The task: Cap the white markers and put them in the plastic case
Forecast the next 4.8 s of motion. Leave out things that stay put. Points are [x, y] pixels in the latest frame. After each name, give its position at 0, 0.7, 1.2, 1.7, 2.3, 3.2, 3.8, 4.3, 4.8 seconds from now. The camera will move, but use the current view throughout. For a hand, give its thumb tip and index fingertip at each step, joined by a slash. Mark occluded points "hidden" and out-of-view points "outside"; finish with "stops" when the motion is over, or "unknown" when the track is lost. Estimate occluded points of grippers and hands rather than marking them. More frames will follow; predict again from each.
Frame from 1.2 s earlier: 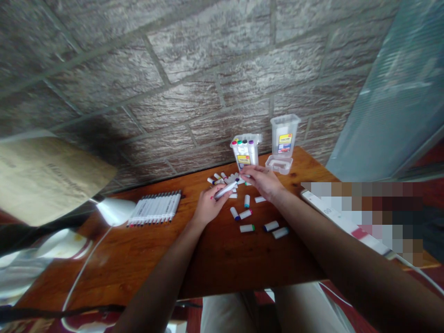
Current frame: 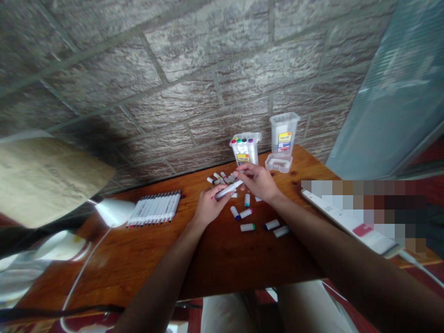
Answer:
white marker with green end: [228, 189] [227, 188] [232, 180] [236, 178] [240, 177] [255, 179] [243, 179] [250, 190] [247, 190]
white marker cap: [239, 182] [237, 181] [244, 165] [242, 163] [250, 159] [264, 161] [248, 164] [244, 163] [244, 170]
left hand: [232, 193]/[232, 190] [230, 192]/[230, 190] [230, 190]/[230, 189] [234, 194]/[234, 194] [235, 196]/[234, 199] [236, 196]/[234, 204] [241, 202]/[238, 199] [232, 191]/[232, 189] [231, 191]/[233, 190]
right hand: [234, 174]/[236, 173] [229, 189]/[230, 180] [234, 173]/[237, 166] [234, 173]/[232, 171] [244, 157]/[238, 172] [276, 143]/[264, 174] [257, 147]/[246, 177] [244, 153]/[245, 174] [248, 151]/[243, 174]

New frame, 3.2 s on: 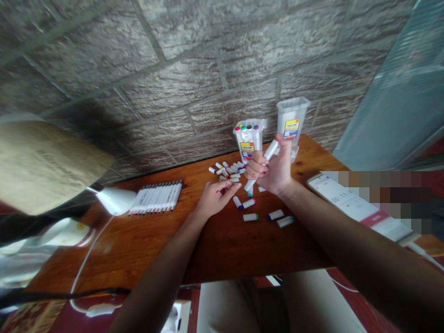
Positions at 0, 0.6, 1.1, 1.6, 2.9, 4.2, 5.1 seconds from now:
white marker with green end: [260, 167] [248, 167] [254, 179] [251, 179] [232, 173] [223, 169] [227, 174]
white marker cap: [273, 147] [255, 150] [251, 151] [251, 156] [237, 160] [231, 159] [237, 164]
left hand: [239, 185]/[236, 194] [244, 192]/[240, 189] [234, 181]/[235, 178] [234, 181]/[235, 179] [236, 180]/[235, 180] [225, 176]/[226, 171] [230, 178]/[229, 176]
right hand: [285, 128]/[270, 162] [263, 133]/[251, 165] [249, 140]/[249, 163] [254, 138]/[247, 163] [280, 311]/[270, 298] unknown

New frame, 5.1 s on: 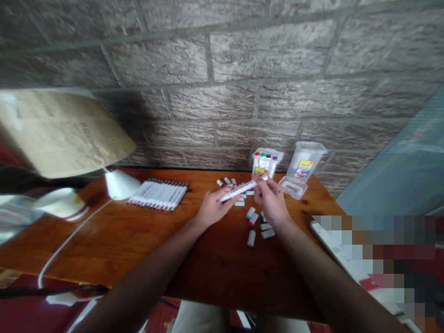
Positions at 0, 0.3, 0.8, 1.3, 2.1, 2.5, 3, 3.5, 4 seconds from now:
white marker with green end: [237, 191] [241, 191] stops
white marker cap: [250, 185] [259, 182] stops
right hand: [252, 175]/[253, 182] [242, 182]/[243, 188] [244, 185]/[242, 184] [239, 186]/[240, 187] [242, 183]/[242, 187] [239, 183]/[242, 189] stops

